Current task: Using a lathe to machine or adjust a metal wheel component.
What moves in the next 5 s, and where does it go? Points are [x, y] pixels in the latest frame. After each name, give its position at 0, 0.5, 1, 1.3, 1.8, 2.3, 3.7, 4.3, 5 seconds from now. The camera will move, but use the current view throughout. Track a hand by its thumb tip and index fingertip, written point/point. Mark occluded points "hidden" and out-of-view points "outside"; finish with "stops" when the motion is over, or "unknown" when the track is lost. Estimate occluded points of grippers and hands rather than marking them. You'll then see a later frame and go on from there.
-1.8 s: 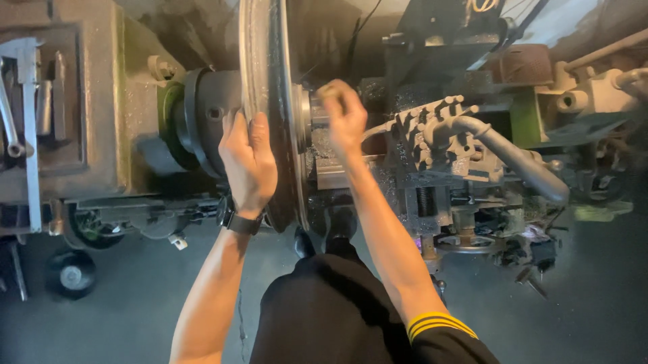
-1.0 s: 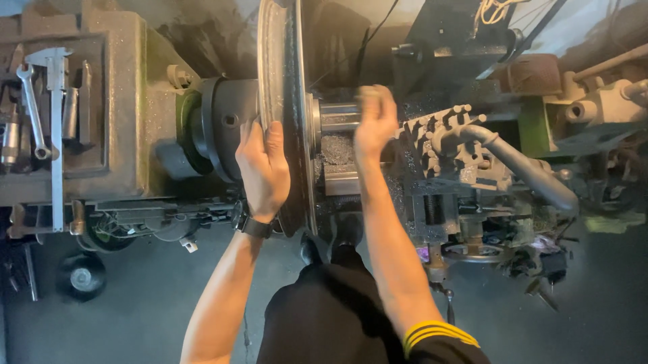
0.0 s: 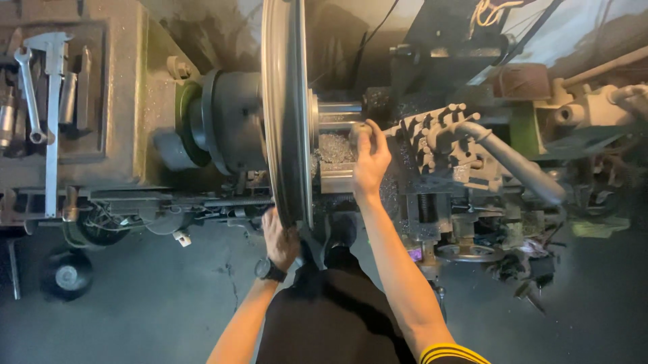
spoked metal wheel: [288, 111] [293, 111] [292, 113] [287, 106] [286, 101] [286, 105] [349, 91] [299, 105] [291, 105]
small metal cylinder with a hole: [360, 131] [359, 146] [360, 128] [342, 97] [326, 91] [358, 114] [500, 157] hidden hidden
left hand: [292, 221]/[290, 204] [240, 105]/[254, 111] [283, 204]/[284, 192] [275, 120]/[271, 120] [276, 118]/[276, 124] [274, 128]/[270, 144] [316, 83]/[313, 73] [257, 104]/[251, 86] [284, 230]/[286, 229]
right hand: [363, 131]/[366, 119] [365, 146]/[362, 133] [352, 130]/[357, 115] [340, 104]/[348, 86] [341, 91]/[340, 79] [360, 112]/[364, 98] [494, 167]/[504, 150] [398, 227]/[388, 205] [291, 151]/[329, 103]

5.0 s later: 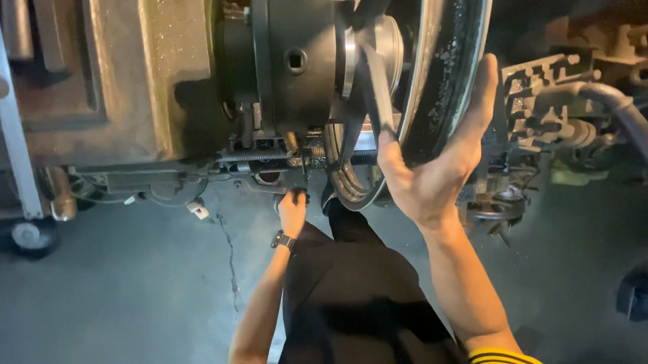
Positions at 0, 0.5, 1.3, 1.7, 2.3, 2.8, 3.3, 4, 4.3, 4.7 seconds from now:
spoked metal wheel: [410, 66] [506, 147] [400, 86] [456, 111] [374, 81] [372, 80] [362, 78] [353, 86] [365, 87] [376, 78]
small metal cylinder with a hole: hidden hidden hidden [485, 241] [417, 38] [432, 7] [428, 9] [416, 18] [433, 24] [477, 70]
left hand: [302, 192]/[303, 191] [322, 202]/[321, 195] [381, 67]/[352, 99] [436, 212]/[432, 204] [394, 105]/[380, 84] [389, 103]/[378, 87] [384, 100]/[372, 83] [382, 103]/[371, 82] [412, 127]/[408, 113] [375, 13]/[347, 34]
right hand: [389, 132]/[492, 73] [452, 213]/[506, 183] [548, 148]/[554, 134] [495, 254]/[470, 228] [409, 55]/[414, 18] [417, 35]/[416, 14] [414, 36]/[409, 14] [405, 50]/[404, 22] [420, 47]/[435, 4] [468, 89]/[480, 50]

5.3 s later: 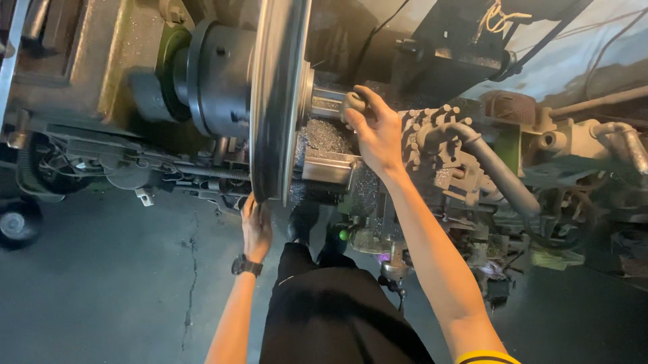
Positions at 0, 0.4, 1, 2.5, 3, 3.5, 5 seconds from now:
spoked metal wheel: [280, 91] [280, 86] [282, 86] [260, 75] [318, 77] [286, 100] [281, 102]
small metal cylinder with a hole: [355, 103] [335, 80] [322, 38] [331, 64] [329, 155] [304, 166] [311, 70]
left hand: [266, 209]/[263, 198] [326, 148]/[331, 135] [307, 110]/[309, 102] [321, 149]/[324, 143] [290, 11]/[288, 11] [261, 182]/[250, 167] [306, 126]/[305, 124]
right hand: [347, 112]/[355, 88] [331, 90]/[336, 63] [320, 54]/[321, 24] [325, 77]/[330, 49] [325, 153]/[325, 138] [304, 168]/[302, 150] [311, 70]/[311, 43]

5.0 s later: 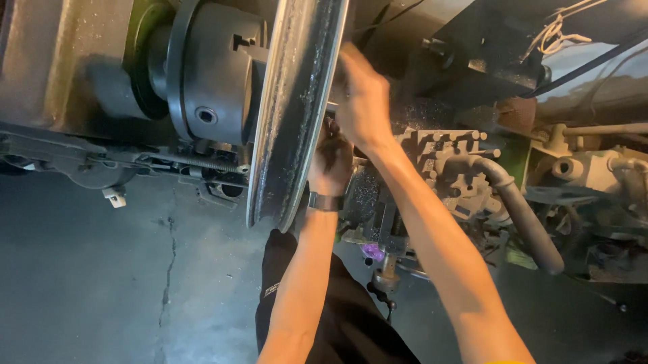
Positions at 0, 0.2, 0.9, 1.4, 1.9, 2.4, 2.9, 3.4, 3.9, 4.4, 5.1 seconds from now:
spoked metal wheel: [298, 96] [296, 95] [278, 95] [273, 94] [269, 88] [288, 82] [291, 86] [291, 86] [279, 87] [275, 85] [275, 74]
small metal cylinder with a hole: [342, 69] [346, 60] [370, 94] [395, 143] [369, 131] [344, 62] [355, 31] [359, 35] [349, 50] [390, 112] [367, 107]
left hand: [323, 125]/[321, 122] [317, 125]/[317, 117] [364, 229]/[366, 222] outside [241, 216]/[246, 214] [321, 118]/[333, 102] [315, 109]/[313, 93] [314, 112]/[314, 94] [323, 125]/[337, 110] outside/[247, 20] [279, 215]/[271, 209]
right hand: [342, 68]/[348, 36] [345, 75]/[350, 41] [359, 107]/[373, 72] [386, 153]/[400, 120] [361, 143]/[372, 112] [338, 77]/[348, 43] [341, 55]/[344, 21] [343, 60]/[347, 24] [340, 67]/[349, 33] [381, 122]/[390, 88] [354, 118]/[366, 87]

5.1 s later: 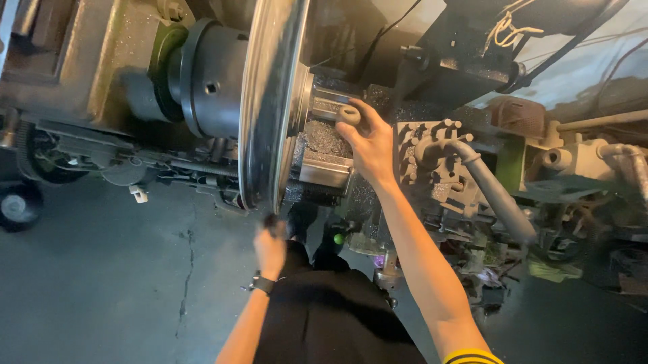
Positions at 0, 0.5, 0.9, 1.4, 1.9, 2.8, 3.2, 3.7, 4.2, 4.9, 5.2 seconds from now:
spoked metal wheel: [275, 96] [285, 99] [280, 104] [282, 104] [278, 106] [261, 84] [265, 83] [267, 85] [277, 79] [285, 89] [285, 91]
small metal cylinder with a hole: [349, 115] [319, 79] [327, 62] [324, 74] [320, 77] [331, 111] [336, 126] [331, 120] [316, 65] stops
left hand: [281, 223]/[274, 217] [307, 123]/[308, 111] [306, 125]/[309, 117] [311, 128]/[315, 119] [309, 129]/[312, 119] outside [234, 42]/[236, 60] [249, 196]/[251, 188] [302, 113]/[309, 99] [308, 114]/[307, 111] [307, 114]/[308, 109]
right hand: [338, 125]/[348, 99] [314, 92]/[318, 62] [316, 80]/[323, 50] [319, 87]/[322, 55] [319, 88]/[314, 67] [325, 123]/[334, 94] [328, 139]/[337, 110] [326, 132]/[334, 104] [311, 78]/[317, 46] [314, 71]/[312, 39] [312, 73]/[310, 41]

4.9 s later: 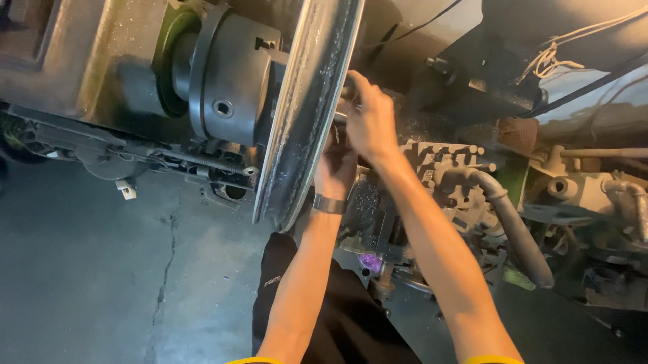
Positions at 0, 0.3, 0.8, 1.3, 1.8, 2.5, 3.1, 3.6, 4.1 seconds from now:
spoked metal wheel: [309, 106] [309, 108] [298, 106] [294, 108] [301, 108] [301, 97] [305, 98] [302, 98] [299, 95]
small metal cylinder with a hole: [349, 91] [347, 93] [364, 89] [377, 142] [365, 153] [352, 89] [357, 60] [356, 57] [358, 63]
left hand: [329, 133]/[328, 128] [328, 133]/[329, 127] [338, 150]/[348, 141] outside [263, 194]/[267, 189] [329, 134]/[341, 120] [325, 118]/[328, 108] [323, 123]/[326, 118] [323, 122]/[329, 111]
right hand: [348, 95]/[352, 62] [345, 98]/[350, 65] [357, 105]/[373, 74] [372, 153]/[386, 123] [358, 163]/[371, 134] [347, 101]/[361, 70] [345, 76]/[359, 44] [345, 76]/[350, 45] [344, 83]/[350, 52]

